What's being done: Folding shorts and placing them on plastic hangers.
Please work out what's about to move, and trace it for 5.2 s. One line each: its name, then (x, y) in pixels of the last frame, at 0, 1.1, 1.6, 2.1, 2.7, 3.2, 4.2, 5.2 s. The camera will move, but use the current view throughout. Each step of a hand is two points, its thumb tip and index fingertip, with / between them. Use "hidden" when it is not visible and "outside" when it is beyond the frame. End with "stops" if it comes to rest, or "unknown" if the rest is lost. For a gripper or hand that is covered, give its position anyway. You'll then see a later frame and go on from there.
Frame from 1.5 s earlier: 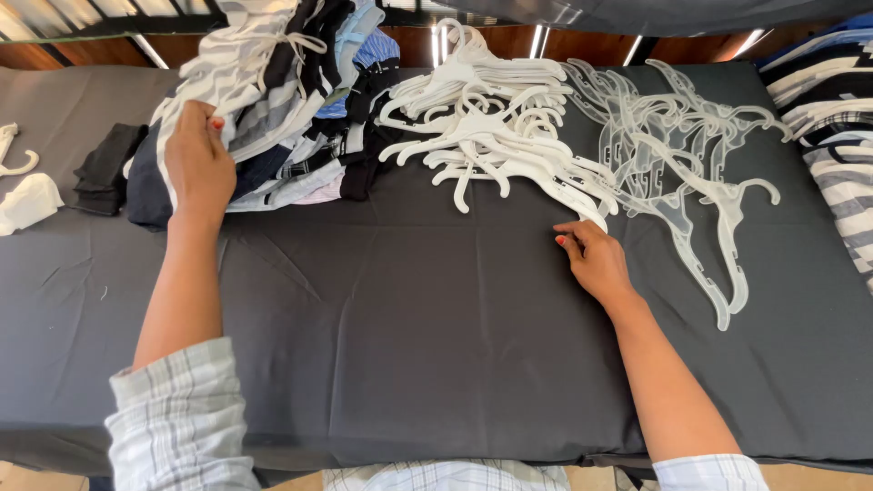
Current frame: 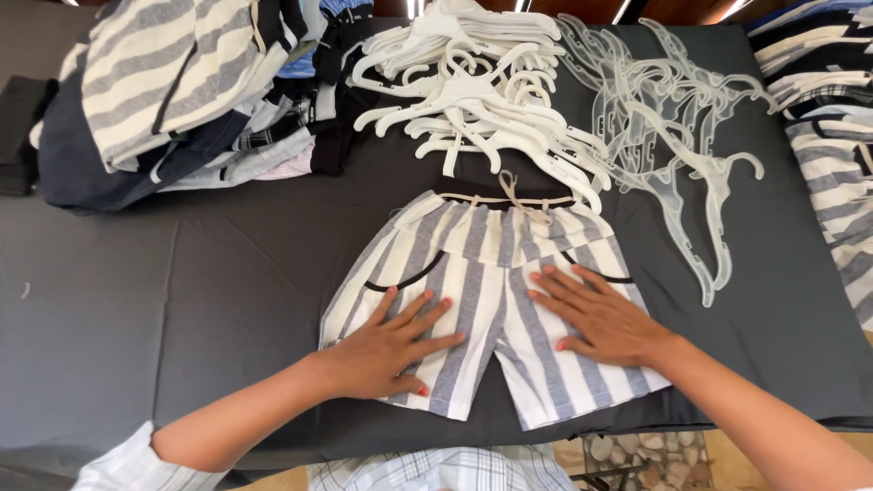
gray and white striped shorts: (494, 293) (499, 303) (499, 303) (499, 303) (499, 303) (499, 303) (499, 310) (467, 311)
left hand: (428, 392)/(459, 338) (447, 282)/(447, 240) (431, 376)/(446, 327) (475, 326)/(487, 273) (441, 317)/(436, 265) (401, 253)/(395, 211) (445, 330)/(460, 276) (409, 236)/(428, 242)
right hand: (551, 348)/(529, 294) (569, 272)/(583, 233) (558, 345)/(565, 295) (524, 289)/(542, 238) (546, 307)/(561, 259) (548, 351)/(567, 305) (620, 343)/(653, 318) (442, 380)/(415, 335)

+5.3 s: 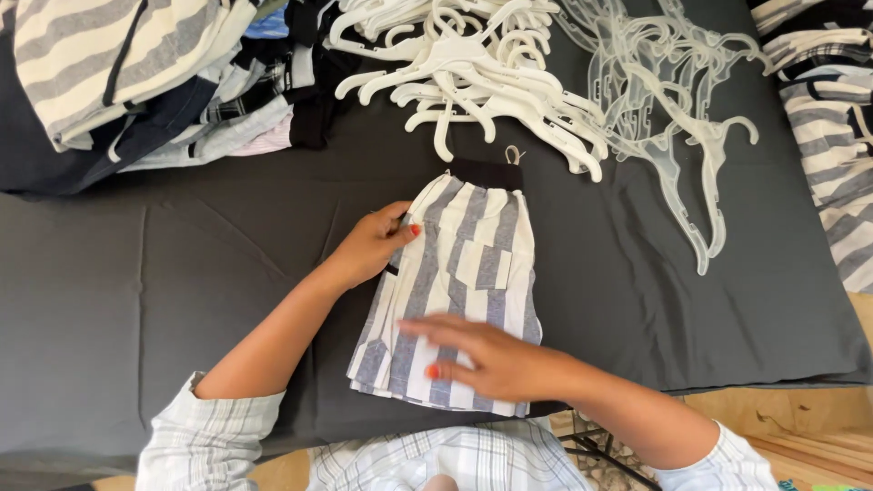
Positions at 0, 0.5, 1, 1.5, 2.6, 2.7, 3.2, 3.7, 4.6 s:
gray and white striped shorts: (453, 286) (452, 287) (452, 287) (452, 287) (452, 287) (450, 285) (495, 283) (511, 266) (493, 266)
left hand: (420, 226)/(424, 207) (404, 228)/(415, 190) (416, 239)/(432, 207) (462, 280)/(454, 217) (484, 244)/(500, 207) (517, 237)/(530, 211) (555, 164)/(504, 187) (438, 176)/(452, 169) (482, 346)/(475, 278)
right hand: (426, 371)/(400, 325) (453, 273)/(465, 215) (427, 426)/(386, 372) (461, 255)/(459, 211) (502, 357)/(558, 298) (492, 355)/(537, 297) (559, 344)/(617, 288) (508, 402)/(484, 337) (493, 238)/(502, 193)

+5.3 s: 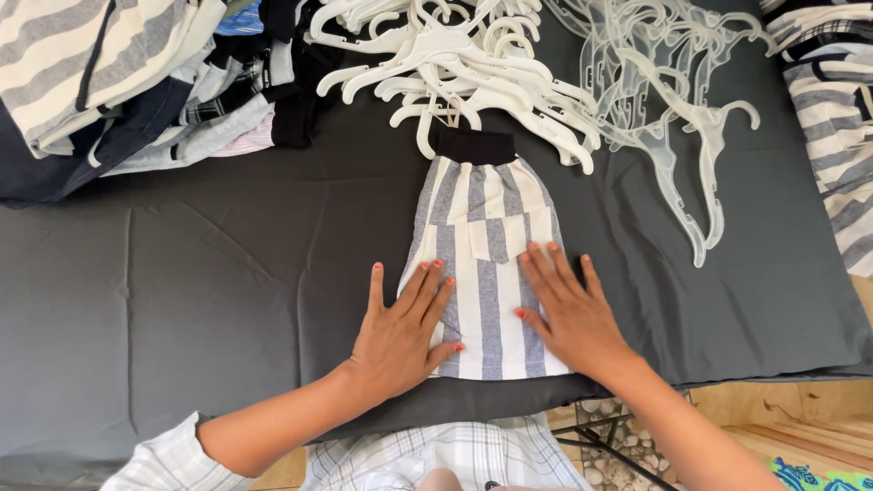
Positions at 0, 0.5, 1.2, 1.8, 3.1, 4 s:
left hand: (465, 346)/(452, 280) (491, 308)/(473, 227) (489, 277)/(499, 250) (491, 275)/(474, 216) (474, 269)/(479, 211) (434, 360)/(446, 302)
right hand: (517, 313)/(523, 257) (485, 226)/(487, 180) (543, 232)/(565, 196) (514, 229)/(518, 227) (485, 242)/(499, 190) (533, 305)/(536, 256)

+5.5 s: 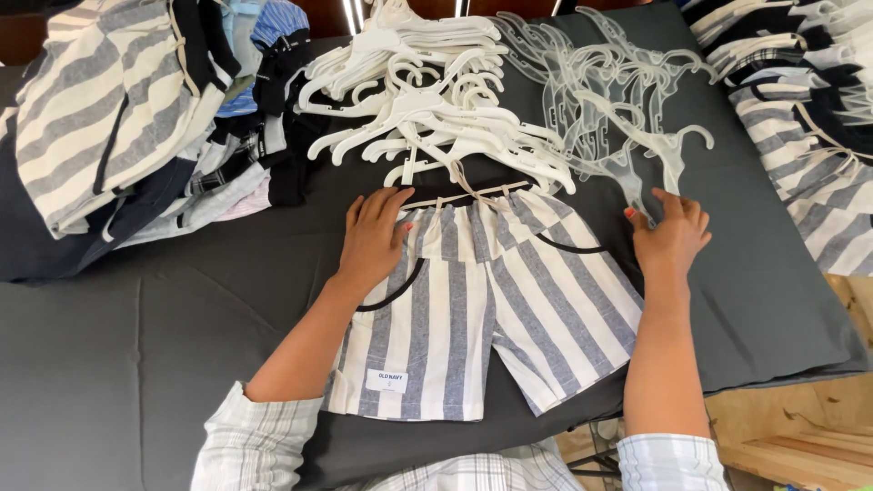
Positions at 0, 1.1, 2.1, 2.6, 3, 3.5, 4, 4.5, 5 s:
gray and white striped shorts: (484, 297) (484, 296) (463, 317) (460, 322) (462, 330) (456, 335) (450, 322) (438, 309) (456, 297)
translucent plastic hanger: (667, 146) (764, 99) (695, 112) (524, 187) (540, 165) (519, 191) (547, 178) (538, 182) (507, 204)
left hand: (409, 226)/(411, 191) (399, 226)/(425, 216) (409, 263)/(438, 278) (418, 269)/(438, 277) (412, 265)/(432, 274) (400, 270)/(402, 270) (381, 255)/(381, 254) (328, 229)/(338, 242) (390, 238)/(376, 234)
right hand: (632, 215)/(656, 196) (680, 182)/(700, 182) (639, 153)/(652, 117) (534, 189)/(535, 179) (547, 181)/(550, 182) (515, 201)/(523, 196) (541, 185)/(545, 176) (563, 178)/(547, 182) (518, 202)/(535, 205)

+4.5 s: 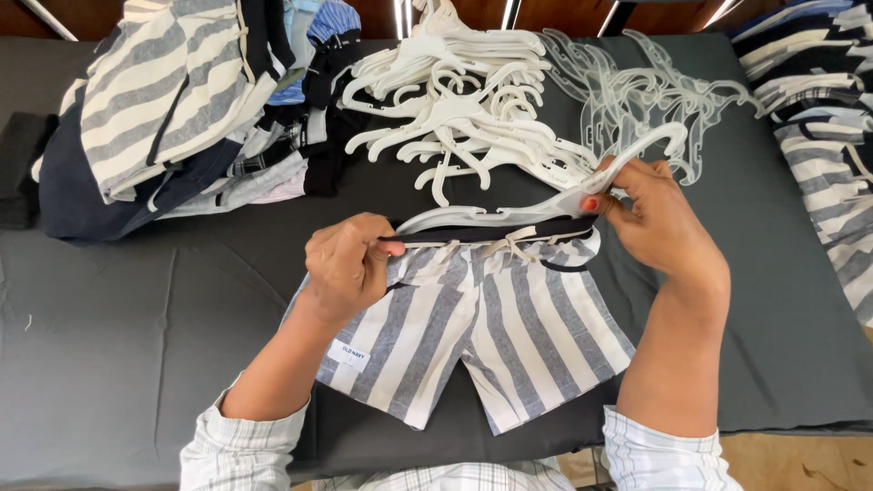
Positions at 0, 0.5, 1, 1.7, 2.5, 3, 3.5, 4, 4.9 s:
gray and white striped shorts: (471, 311) (488, 303) (476, 305) (460, 274) (481, 270) (529, 217) (554, 205) (574, 186) (599, 214)
translucent plastic hanger: (580, 199) (550, 215) (522, 218) (441, 149) (501, 153) (680, 103) (732, 90) (779, 89) (749, 105)
left hand: (374, 223)/(383, 236) (432, 237)/(420, 232) (445, 243)/(439, 238) (392, 210)/(387, 169) (404, 213)/(377, 143) (389, 226)/(385, 184) (376, 206)/(356, 223) (371, 215)/(367, 212) (409, 251)/(377, 260)
right hand: (603, 198)/(587, 202) (558, 217)/(575, 221) (527, 222)/(531, 217) (578, 220)/(570, 171) (563, 197)/(576, 183) (693, 162)/(714, 167) (737, 164)/(761, 168) (778, 169)/(810, 174) (772, 182)/(812, 188)

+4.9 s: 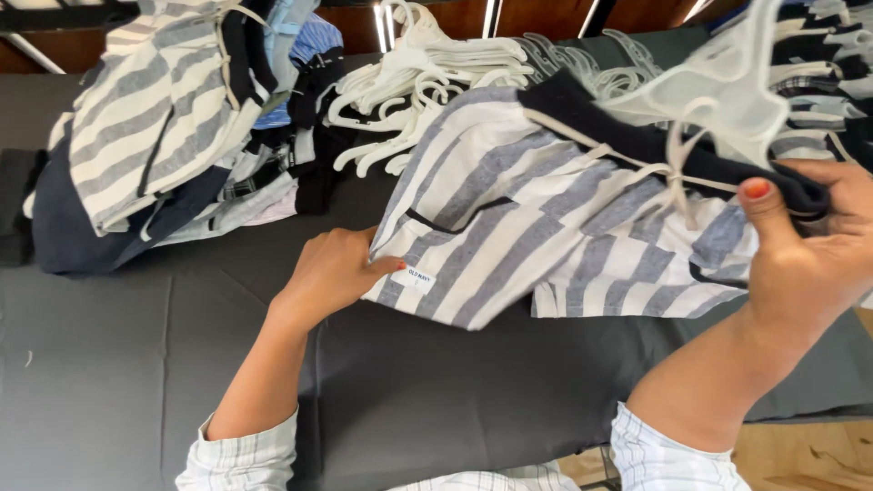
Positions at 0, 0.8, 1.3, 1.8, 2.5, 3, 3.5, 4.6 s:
gray and white striped shorts: (580, 211) (522, 265) (538, 248) (638, 181) (682, 189) outside outside outside
translucent plastic hanger: (716, 95) (570, 169) (671, 163) outside outside outside outside outside
left hand: (399, 260)/(369, 271) (450, 233)/(406, 244) (432, 248)/(401, 154) (400, 200)/(392, 204) (429, 204)/(416, 220) (477, 234)/(485, 221) (470, 251)/(489, 243) (458, 247)/(482, 242)
right hand: (745, 168)/(784, 171) (591, 210)/(625, 160) (657, 188)/(688, 182) outside (853, 146)/outside outside outside outside

